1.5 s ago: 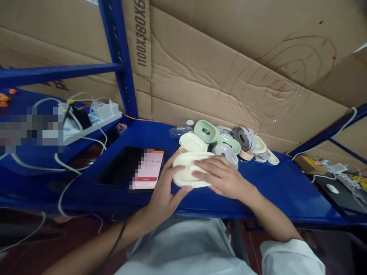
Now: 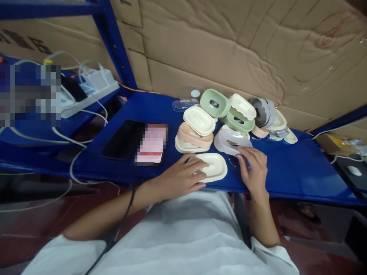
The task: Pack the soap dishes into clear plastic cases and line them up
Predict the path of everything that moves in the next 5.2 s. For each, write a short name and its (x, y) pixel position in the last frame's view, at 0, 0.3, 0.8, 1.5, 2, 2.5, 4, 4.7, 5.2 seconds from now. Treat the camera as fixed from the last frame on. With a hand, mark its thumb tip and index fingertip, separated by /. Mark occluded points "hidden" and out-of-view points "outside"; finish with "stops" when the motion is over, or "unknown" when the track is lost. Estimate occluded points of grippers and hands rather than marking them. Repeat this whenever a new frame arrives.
cream soap dish base: (210, 167) (206, 177) (209, 180) hidden hidden hidden hidden hidden hidden
light grey soap dish tray: (232, 141) (210, 162) (208, 167) (206, 169) (206, 173) (206, 170) (211, 170) (212, 167) (273, 156)
clear plastic lid: (236, 160) (236, 160) (236, 160) (236, 160) (236, 160) (236, 160) (210, 167) (212, 164) (274, 153)
left hand: (204, 184)/(206, 180) (205, 185)/(212, 168) (203, 183)/(201, 180) (198, 182)/(200, 180) (199, 189)/(200, 181) (202, 183)/(202, 178) (201, 184)/(210, 163) (202, 183)/(211, 163) (195, 168)/(201, 169)
right hand: (239, 160)/(235, 149) (221, 180)/(212, 171) (220, 168)/(211, 158) (204, 149)/(199, 139) (204, 147)/(200, 141) (215, 144)/(210, 139) (219, 184)/(211, 173) (220, 184)/(215, 171) (272, 165)/(276, 151)

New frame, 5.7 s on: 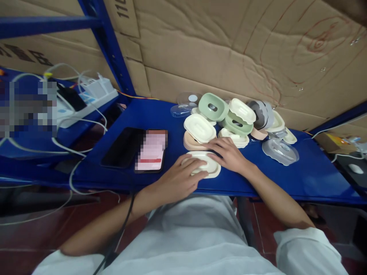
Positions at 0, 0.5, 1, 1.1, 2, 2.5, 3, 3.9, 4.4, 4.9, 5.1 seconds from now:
cream soap dish base: (203, 164) (205, 165) (205, 165) (207, 166) (203, 173) hidden hidden hidden hidden hidden hidden
pink soap dish tray: (198, 144) (204, 146) (204, 144) (206, 144) (205, 164) (206, 163) (209, 176) (205, 172) (212, 178) (214, 171) (216, 167)
clear plastic lid: (182, 111) (182, 111) (182, 111) (182, 111) (182, 111) (182, 111) (182, 111) (207, 165) (214, 171) (214, 167) (216, 165)
left hand: (197, 177)/(206, 176) (195, 175)/(207, 164) (195, 175)/(206, 161) (195, 176)/(206, 160) (201, 176)/(204, 167) (202, 175)/(204, 170) (207, 191)/(208, 183) (207, 187)/(212, 167) (208, 191)/(215, 167) (206, 185)/(213, 160) (204, 184)/(213, 160)
right hand: (209, 153)/(203, 145) (215, 149)/(211, 146) (215, 149)/(212, 146) (216, 148)/(213, 145) (206, 174)/(206, 172) (219, 147)/(212, 144) (194, 122)/(188, 119) (212, 164)/(208, 153) (217, 182)/(213, 173) (219, 183)/(217, 174) (227, 181)/(227, 170)

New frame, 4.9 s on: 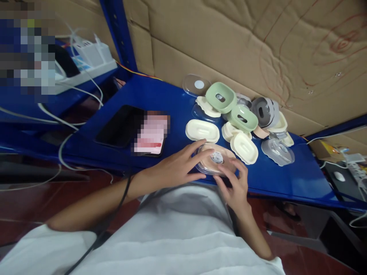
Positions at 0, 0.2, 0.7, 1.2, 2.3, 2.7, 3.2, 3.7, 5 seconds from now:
light grey soap dish tray: (278, 152) (278, 152) (278, 152) (278, 152) (278, 152) (278, 147) (291, 154) (298, 154) (298, 154)
clear plastic lid: (278, 150) (278, 150) (278, 150) (278, 150) (278, 150) (279, 145) (292, 152) (299, 152) (299, 152)
pink soap dish tray: (216, 161) (218, 158) (218, 157) (216, 163) (283, 178) (273, 163) (285, 168) (295, 169) (295, 169)
clear plastic lid: (216, 158) (219, 156) (219, 155) (216, 161) (285, 176) (274, 161) (286, 166) (297, 166) (297, 166)
cream soap dish base: (202, 131) (202, 131) (202, 131) (202, 131) (205, 136) (206, 141) (206, 143) (205, 150) (193, 133)
cream soap dish base: (244, 147) (244, 147) (244, 147) (244, 147) (244, 147) (244, 147) (244, 147) (239, 147) (223, 150)
left hand: (205, 174)/(215, 151) (203, 174)/(216, 151) (204, 172)/(217, 153) (205, 174)/(210, 159) (200, 162)/(204, 145) (199, 161)/(203, 148) (199, 160)/(201, 149) (197, 159)/(198, 158) (186, 146)/(192, 141)
right hand: (217, 175)/(217, 165) (225, 173)/(228, 162) (225, 171)/(226, 156) (220, 178)/(219, 166) (278, 187)/(292, 176) (275, 158)/(283, 147) (284, 160)/(285, 152) (239, 162)/(237, 155) (246, 130)/(245, 123)

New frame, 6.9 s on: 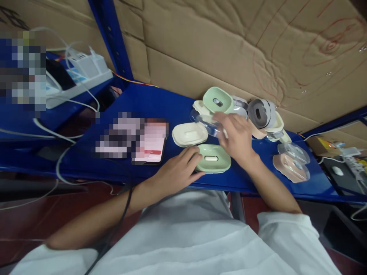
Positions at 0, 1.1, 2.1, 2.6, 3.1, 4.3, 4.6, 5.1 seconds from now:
cream soap dish base: (190, 134) (190, 134) (199, 145) (199, 146) (201, 145) (197, 142) (194, 142) (193, 139)
green soap dish tray: (212, 158) (214, 161) (265, 159) stops
clear plastic lid: (210, 124) (215, 159) (267, 156) stops
clear plastic lid: hidden hidden (242, 101) (237, 100) (246, 131) (231, 147) (223, 147) (225, 146)
left hand: (205, 172)/(202, 161) (202, 172)/(208, 151) (195, 160)/(201, 151) (195, 160)/(200, 154) (194, 159)/(203, 146) (194, 155)/(193, 151) (193, 155)/(193, 153) (186, 157)/(196, 152)
right hand: (218, 126)/(209, 118) (210, 175)/(212, 158) (222, 129)/(217, 128) (230, 96)/(235, 97) (267, 128)/(266, 113) (240, 141)/(242, 135) (229, 142)/(231, 137) (215, 111)/(214, 105)

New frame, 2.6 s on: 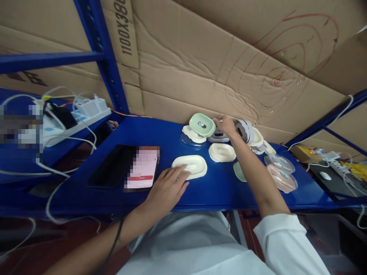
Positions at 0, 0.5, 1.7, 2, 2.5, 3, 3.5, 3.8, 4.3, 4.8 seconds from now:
cream soap dish base: (189, 167) (191, 166) (187, 163) (185, 163) (183, 160) (200, 180) (208, 204) (205, 202) hidden hidden
green soap dish tray: (202, 125) (202, 125) (202, 125) (202, 125) (202, 127) (203, 144) (212, 186) (206, 187) (207, 188) (199, 187)
clear plastic lid: (220, 122) (225, 150) (218, 164) (211, 165) stops
left hand: (186, 180)/(191, 174) (186, 180)/(193, 166) (184, 176)/(184, 172) (184, 176)/(184, 174) (178, 179)/(187, 173) (192, 195)/(196, 194) (196, 201)/(196, 200) (197, 201)/(204, 193) (198, 202)/(201, 198) (195, 198)/(193, 196)
right hand: (214, 120)/(219, 119) (243, 144)/(241, 132) (227, 158)/(229, 152) (218, 160)/(220, 154) (202, 134)/(201, 128) (215, 158)/(212, 149) (221, 203)/(217, 194) (212, 208)/(208, 196) (215, 209)/(209, 197) (215, 175)/(214, 162)

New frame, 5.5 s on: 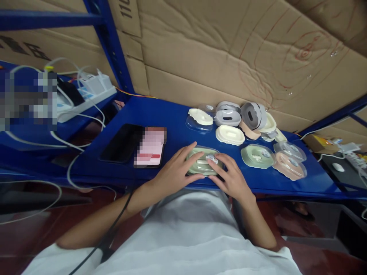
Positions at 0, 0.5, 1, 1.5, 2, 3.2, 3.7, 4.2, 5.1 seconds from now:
pink soap dish tray: (290, 167) (290, 167) (290, 167) (290, 167) (290, 167) (298, 158) (296, 157) stops
clear plastic lid: (291, 163) (291, 163) (291, 163) (291, 163) (291, 163) (300, 156) (298, 154) stops
green soap dish tray: (257, 157) (257, 157) (257, 157) (257, 157) (257, 157) (267, 154) (272, 152) stops
clear plastic lid: (259, 154) (259, 154) (259, 154) (259, 154) (259, 154) (268, 152) (273, 150) stops
green soap dish tray: (204, 162) (206, 161) (207, 162) (312, 148) (313, 169) (329, 172) stops
clear plastic lid: (205, 160) (208, 159) (209, 160) (316, 146) (316, 166) (330, 170) stops
cream soap dish base: (280, 136) (280, 136) (280, 136) (280, 136) (280, 136) (280, 136) (281, 127) (282, 120) (200, 152)
left hand: (203, 175)/(204, 154) (201, 174)/(202, 151) (200, 174)/(200, 155) (199, 173)/(207, 155) (199, 174)/(202, 164) (199, 175)/(203, 168) (198, 175)/(203, 168) (199, 174)/(204, 166) (196, 168)/(193, 165)
right hand: (211, 176)/(207, 159) (210, 177)/(209, 159) (209, 178)/(208, 158) (302, 162)/(328, 151) (322, 166)/(332, 164) (265, 162)/(261, 149) unknown

